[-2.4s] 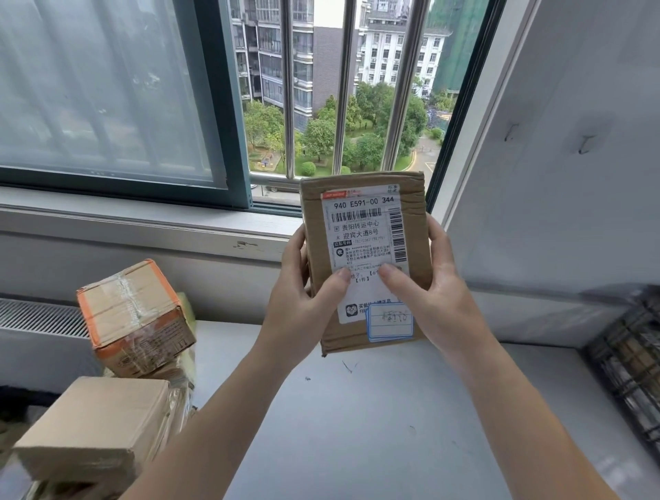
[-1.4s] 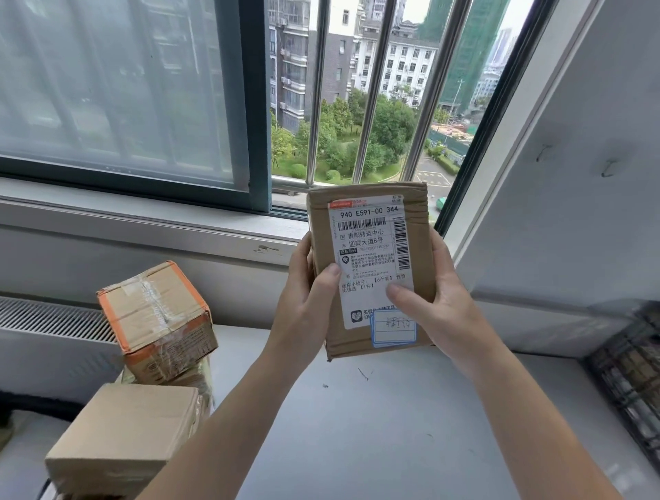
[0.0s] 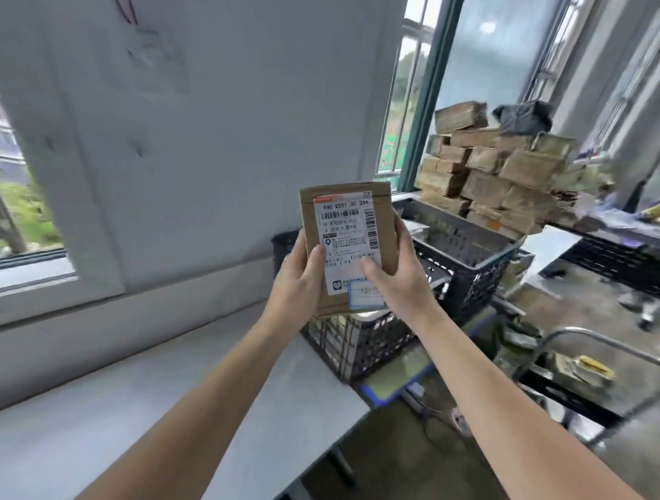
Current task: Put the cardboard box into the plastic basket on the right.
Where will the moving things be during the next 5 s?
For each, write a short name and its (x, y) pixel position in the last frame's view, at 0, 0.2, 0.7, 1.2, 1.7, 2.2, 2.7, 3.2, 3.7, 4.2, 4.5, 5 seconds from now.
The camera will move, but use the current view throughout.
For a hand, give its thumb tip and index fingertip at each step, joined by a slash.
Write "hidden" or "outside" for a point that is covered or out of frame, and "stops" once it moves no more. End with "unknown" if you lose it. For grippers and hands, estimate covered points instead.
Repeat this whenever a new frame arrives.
cardboard box with red-topped shipping label: (350, 248) (413, 229) (460, 197) (461, 215) (456, 233) (444, 239) (446, 246) (443, 249) (443, 249) (443, 249) hidden hidden
left hand: (321, 247)/(332, 230) (387, 223)/(393, 214) (447, 191)/(441, 188) (476, 220)/(454, 209) (469, 238)/(453, 221) (456, 245)/(435, 233) (456, 256)/(430, 242) (455, 248)/(429, 232) (447, 230)/(422, 210) (383, 302)/(338, 281) (318, 388)/(252, 381) outside
right hand: (363, 258)/(385, 212) (421, 236)/(441, 196) (466, 197)/(474, 176) (463, 207)/(467, 197) (452, 230)/(449, 226) (439, 236)/(436, 235) (439, 247)/(429, 239) (445, 241)/(431, 229) (437, 223)/(424, 203) (374, 297)/(346, 263) (308, 373)/(267, 331) (10, 498)/outside

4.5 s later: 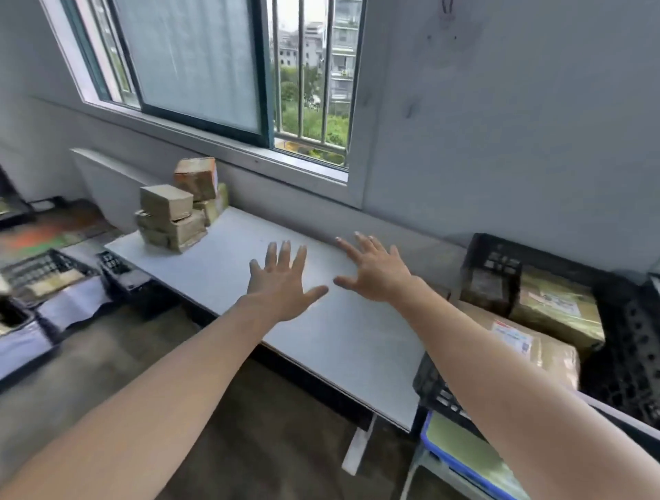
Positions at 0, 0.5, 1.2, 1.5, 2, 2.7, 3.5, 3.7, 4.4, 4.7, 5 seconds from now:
cardboard box with blue-topped shipping label: (167, 202) (167, 202) (167, 202) (167, 202) (168, 197) (219, 180) (244, 157) (238, 141) (222, 110) stops
left hand: (324, 283)/(301, 242) (223, 225)/(202, 198) (167, 196)/(148, 178) (152, 194)/(142, 178) (157, 205)/(157, 185) (200, 153)/(212, 165) (216, 136)/(227, 152) (210, 125)/(224, 141) (200, 114)/(200, 86) (203, 121)/(195, 84) (201, 122)/(192, 81)
right hand: (334, 277)/(339, 235) (239, 219)/(244, 190) (177, 201)/(187, 178) (155, 201)/(174, 180) (166, 202)/(178, 192) (231, 153)/(228, 165) (245, 138)/(266, 137) (237, 129)/(251, 124) (218, 110)/(240, 90) (220, 115)/(245, 97) (221, 115)/(243, 93)

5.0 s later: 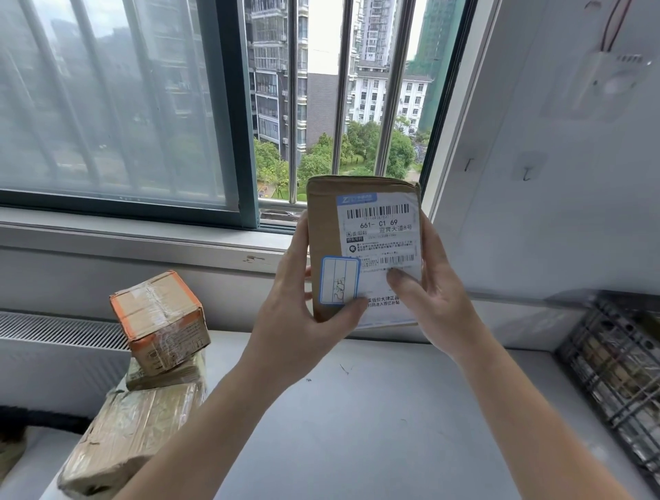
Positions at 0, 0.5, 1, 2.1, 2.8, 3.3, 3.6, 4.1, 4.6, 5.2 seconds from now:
cardboard box with blue-topped shipping label: (364, 253) (348, 258) (488, 340) outside outside outside outside outside outside outside
left hand: (363, 305)/(309, 209) (346, 313)/(292, 217) (486, 398)/(444, 291) outside outside outside outside outside outside outside
right hand: (387, 269)/(404, 207) (372, 274)/(388, 216) (509, 355)/(524, 307) outside outside outside outside outside outside outside

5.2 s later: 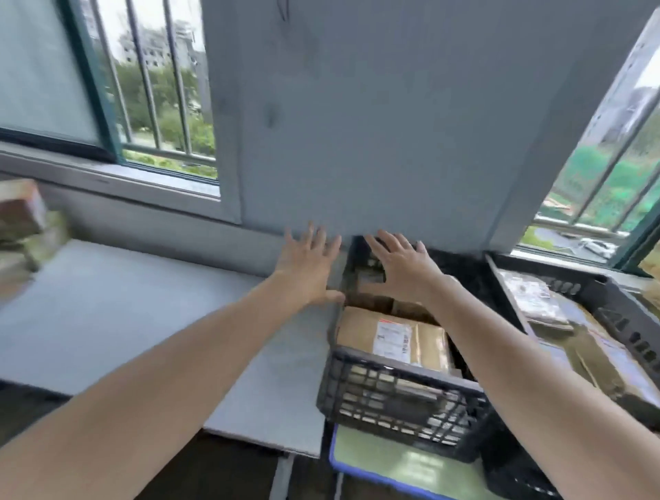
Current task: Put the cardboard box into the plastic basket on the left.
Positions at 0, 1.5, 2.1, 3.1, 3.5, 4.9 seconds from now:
worn tape-wrapped cardboard box: (10, 276) (10, 276) (0, 290) (71, 304) (75, 300) (108, 247)
left hand: (346, 291)/(337, 230) outside outside outside outside/(6, 255) (24, 205)/(30, 188)
right hand: (359, 283)/(368, 230) outside/(12, 232) outside (60, 268)/(78, 273) (51, 252)/(86, 254) (80, 204)/(101, 214)

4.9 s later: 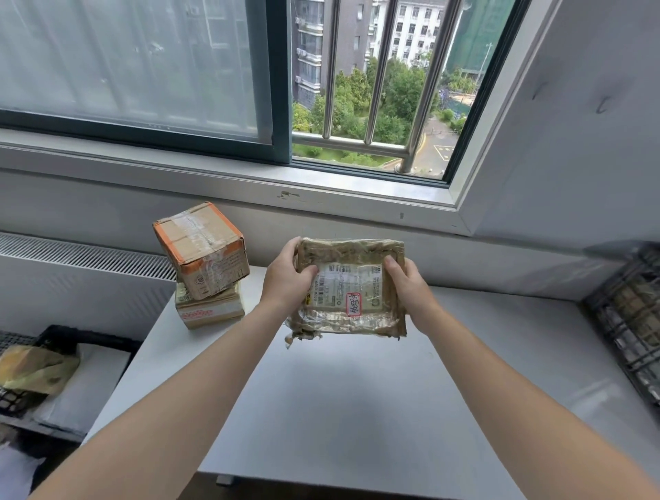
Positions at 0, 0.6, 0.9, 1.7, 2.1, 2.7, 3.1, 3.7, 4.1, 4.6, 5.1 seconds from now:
worn tape-wrapped cardboard box: (348, 289) (365, 285) (369, 261) (378, 218) (385, 211) (397, 215) (448, 228) (615, 269) outside outside outside
left hand: (314, 266)/(304, 239) (346, 234)/(369, 204) (361, 206)/(355, 166) (353, 206)/(324, 164) (357, 201)/(319, 148) (366, 204)/(335, 148) (415, 217)/(389, 169) (569, 253)/(547, 204) outside outside outside
right hand: (386, 258)/(387, 261) (379, 255)/(375, 240) (399, 226)/(392, 230) (388, 204)/(428, 157) (391, 210)/(450, 142) (398, 219)/(459, 146) (447, 226)/(508, 156) (613, 259)/outside outside outside outside

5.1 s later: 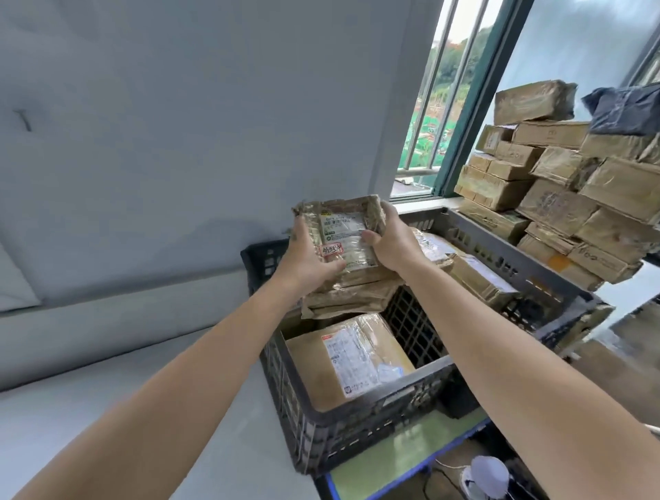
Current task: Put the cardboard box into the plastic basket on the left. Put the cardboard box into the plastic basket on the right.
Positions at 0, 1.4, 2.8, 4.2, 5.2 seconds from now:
worn tape-wrapped cardboard box: (345, 255) (296, 271) (362, 250) hidden hidden
left hand: (347, 260)/(308, 211) (316, 276)/(291, 261) (371, 265)/(337, 248) unknown
right hand: (363, 229)/(382, 198) (305, 253)/(314, 242) (362, 250)/(359, 234) outside unknown

